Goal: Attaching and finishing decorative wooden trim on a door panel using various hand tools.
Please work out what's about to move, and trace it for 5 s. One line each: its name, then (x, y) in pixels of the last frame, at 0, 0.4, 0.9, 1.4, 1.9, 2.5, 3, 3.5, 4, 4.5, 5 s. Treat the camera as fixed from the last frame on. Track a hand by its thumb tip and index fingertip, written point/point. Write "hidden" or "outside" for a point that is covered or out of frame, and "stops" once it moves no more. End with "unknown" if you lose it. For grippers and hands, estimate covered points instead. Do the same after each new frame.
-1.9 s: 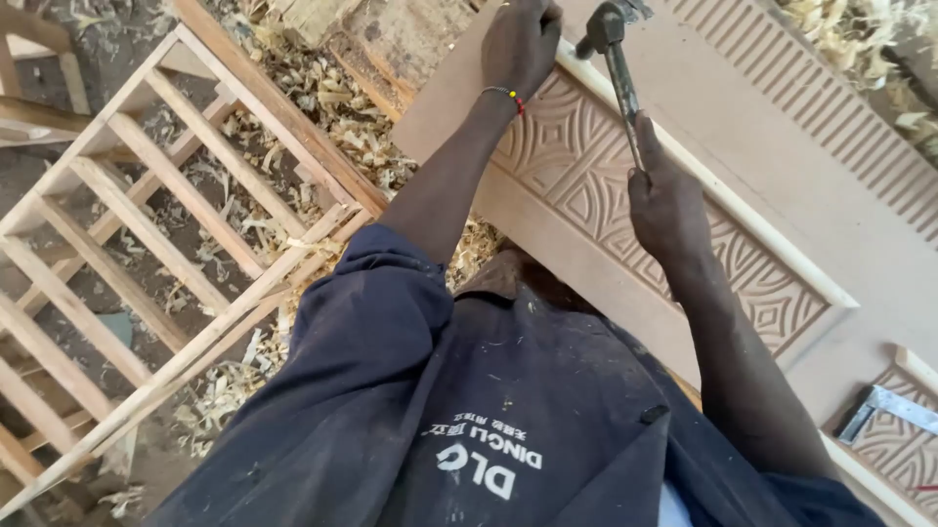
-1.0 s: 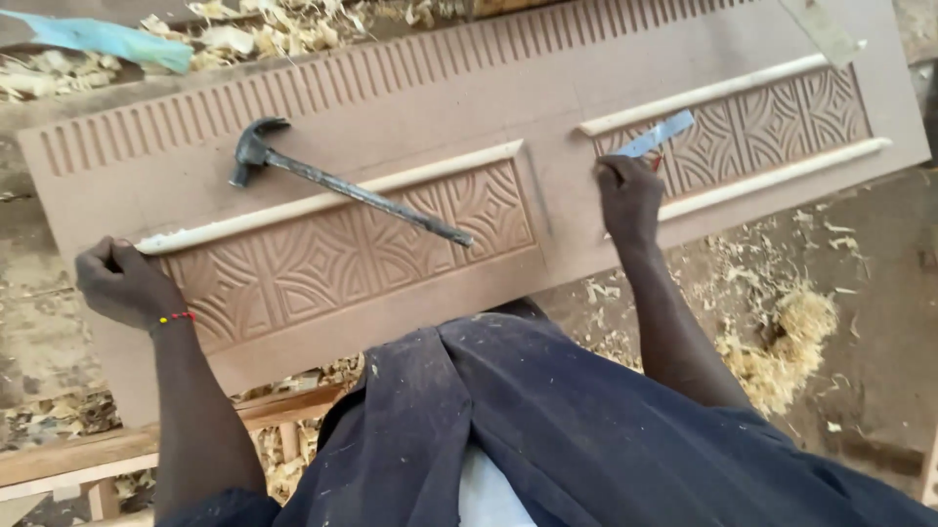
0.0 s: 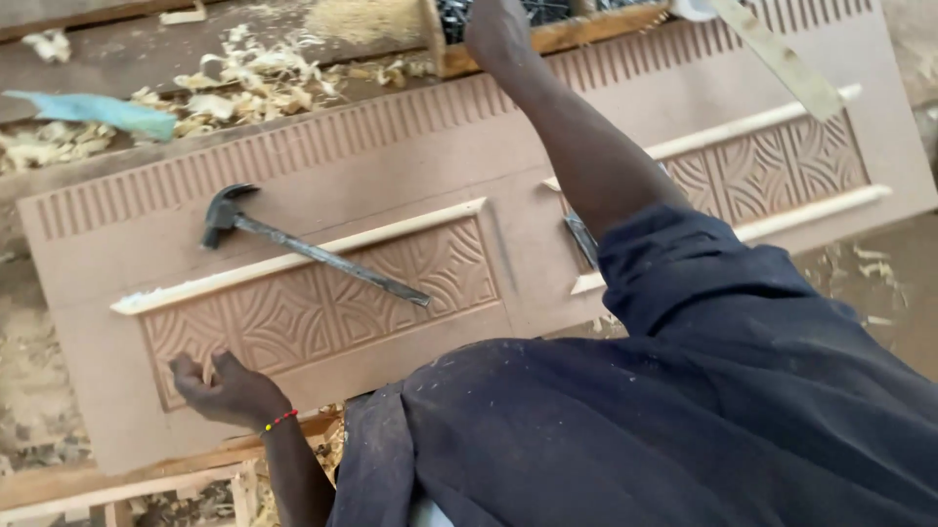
claw hammer: (308, 252) (308, 252) (308, 252) (285, 239) (284, 259) (125, 265) (287, 227) (386, 244) (380, 217) (464, 235) (554, 236)
small steel nails: hidden hidden (337, 211) (220, 319) (127, 311) (131, 315) (144, 305) (302, 258) (305, 252) (347, 242) (460, 205)
left hand: (218, 356)/(183, 355) (228, 317)/(183, 310) (292, 283)/(273, 262) (220, 322)/(217, 325) (130, 349)/(131, 340) (133, 345)/(132, 337) (144, 316)/(140, 323) (277, 275)/(289, 269) (286, 261)/(283, 251) (328, 248)/(330, 249) (424, 217)/(443, 216)
right hand: (481, 10)/outside (486, 13)/(499, 20) (347, 185)/(333, 169) (334, 286)/(317, 245) (304, 291)/(298, 289) (201, 302)/(118, 305) (334, 286)/(308, 237) (427, 299)/(421, 254) (428, 285)/(432, 293) (498, 291)/(498, 252) (578, 292)/(580, 251)

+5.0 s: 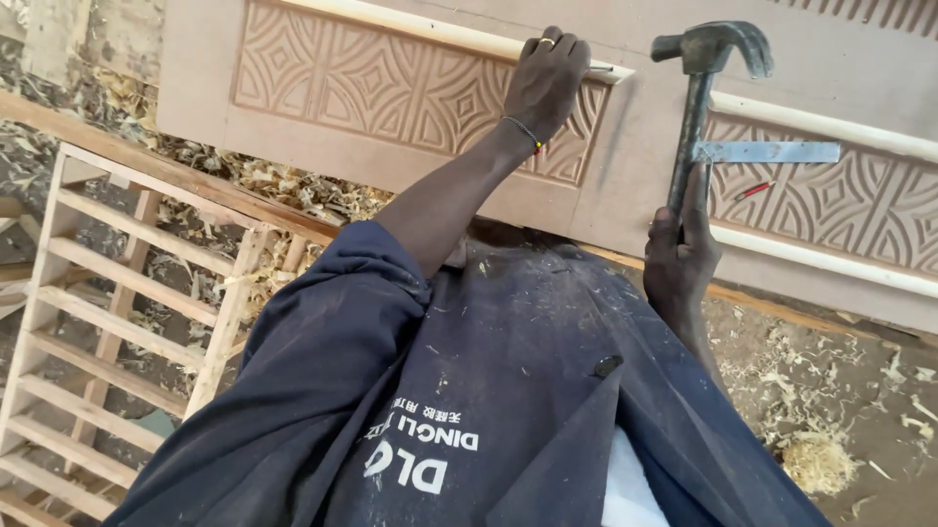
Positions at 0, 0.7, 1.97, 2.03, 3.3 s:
claw hammer: (690, 132) (681, 110) (791, 55) (784, 49) (767, 57)
right hand: (667, 209)/(701, 167) (680, 182)/(698, 138) (919, 86)/(919, 76) outside/(937, 78) (794, 229)/(794, 222)

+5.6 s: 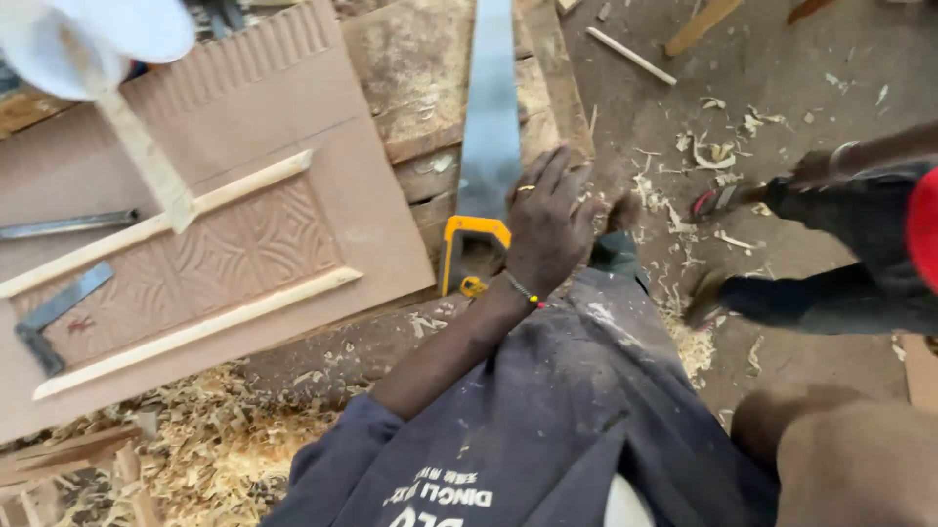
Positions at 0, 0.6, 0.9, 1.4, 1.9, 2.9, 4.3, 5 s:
short pale wooden trim strip: (632, 56) (632, 56) (632, 56) outside outside (418, 429) outside outside
short red pencil: (81, 324) (81, 324) (81, 324) (81, 324) (81, 324) (81, 324) (81, 324) (143, 293)
left hand: (599, 193)/(588, 160) (572, 161)/(560, 139) unknown
right hand: outside (650, 116)/(639, 124) (686, 93)/(687, 92) (655, 79)/(656, 72) (643, 103)/(633, 86) (543, 350)/(510, 336) (384, 284)/(373, 261) (146, 299)/(147, 288)

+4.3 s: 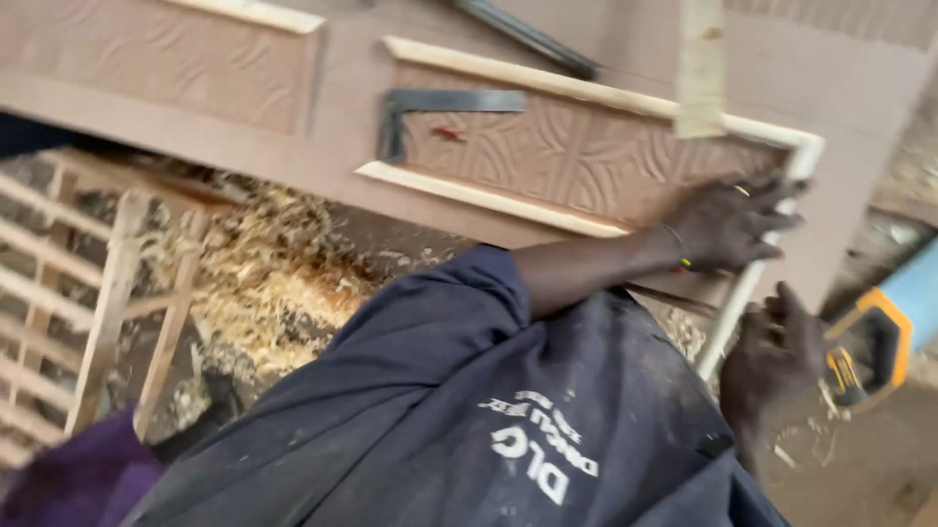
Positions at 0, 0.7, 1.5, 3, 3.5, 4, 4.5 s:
short pale wooden trim strip: (755, 266) (689, 218) hidden outside outside outside outside
short red pencil: (447, 135) (472, 132) hidden hidden hidden hidden hidden
left hand: (782, 255)/(802, 220) (776, 243)/(805, 196) (792, 242)/(813, 206) (761, 245)/(822, 220) (764, 227)/(824, 218) (776, 222)/(827, 219) (773, 226)/(826, 217)
right hand: (763, 308)/(783, 286) (475, 141)/(483, 131) (709, 336)/(740, 312) (728, 342)/(758, 324) (729, 345)/(756, 327) (744, 345)/(772, 325) (730, 345)/(762, 324)

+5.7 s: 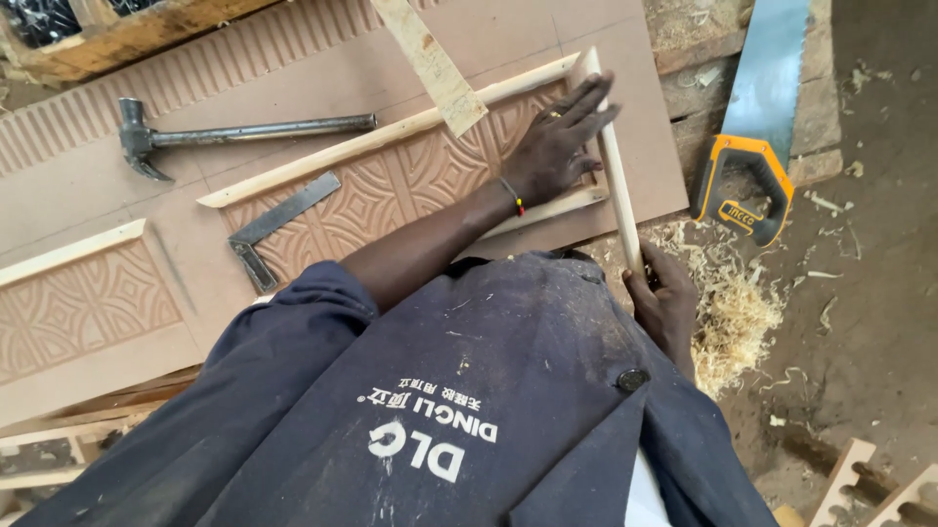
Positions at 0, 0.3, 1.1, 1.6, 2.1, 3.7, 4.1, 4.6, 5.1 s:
short pale wooden trim strip: (616, 173) (618, 163) (547, 217) (369, 292) (345, 317) (494, 303) (610, 303) (679, 288) (653, 302)
hand saw with orange and black handle: (762, 110) (762, 110) (762, 110) (762, 110) (762, 110) (762, 110) (762, 110) (762, 110) (736, 144)
metal hand plane: hidden hidden hidden hidden hidden (717, 13) (725, 386) (799, 387) (924, 351)
left hand: (599, 163)/(615, 101) (619, 83)/(608, 26) (563, 227)/(531, 176) (378, 308)/(357, 270) (348, 338)/(332, 305) (506, 319)/(502, 308) (617, 322)/(614, 308) (743, 222)/(738, 222) (669, 198)/(660, 198)
right hand: (632, 274)/(641, 242) (615, 277)/(607, 252) (570, 254)/(568, 248) (477, 182)/(471, 174) (479, 177)/(472, 163) (719, 44)/(737, 59) (744, 396)/(753, 342) (813, 406)/(819, 359) (922, 349)/(920, 303)

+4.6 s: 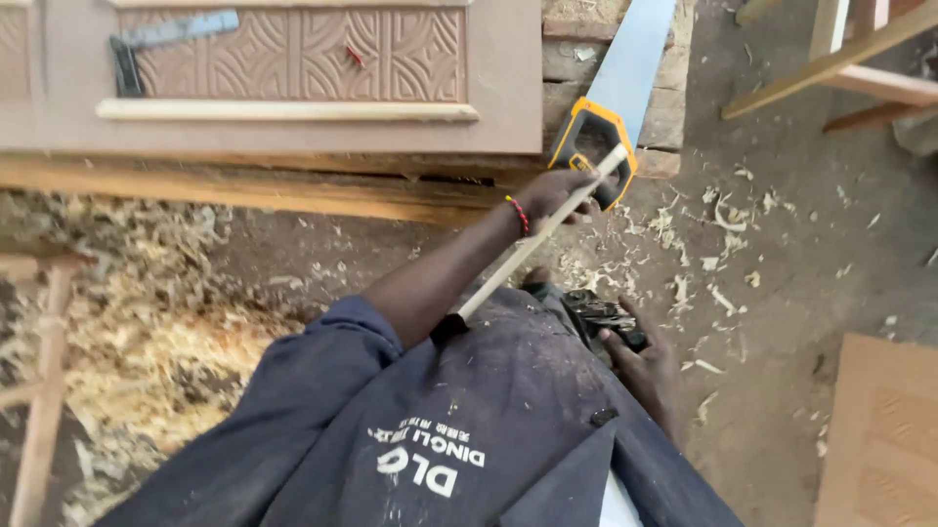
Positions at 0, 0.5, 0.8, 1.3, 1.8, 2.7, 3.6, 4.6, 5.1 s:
short pale wooden trim strip: (539, 237) (490, 195) (611, 148) (646, 188) (636, 188) (633, 175) (627, 190) hidden hidden
hand saw with orange and black handle: (626, 81) (573, 48) (574, 87) stops
metal hand plane: (598, 318) (717, 328) (733, 324) (721, 316) (741, 185) (674, 231) (680, 160) (677, 223) (676, 204)
left hand: (601, 178)/(602, 188) (514, 74)/(515, 90) (606, 161)/(607, 169) (646, 198)/(645, 208) (639, 195)/(640, 203) (626, 202)/(628, 196) (634, 198)/(628, 199) (619, 205)/(617, 194) (617, 208)/(613, 194)
right hand: (603, 334)/(622, 298) (715, 323)/(724, 286) (747, 308)/(757, 285) (761, 310)/(746, 294) (766, 222)/(773, 178) (688, 267)/(701, 235) (680, 213)/(702, 191) (684, 251)/(702, 224) (685, 233)/(700, 206)

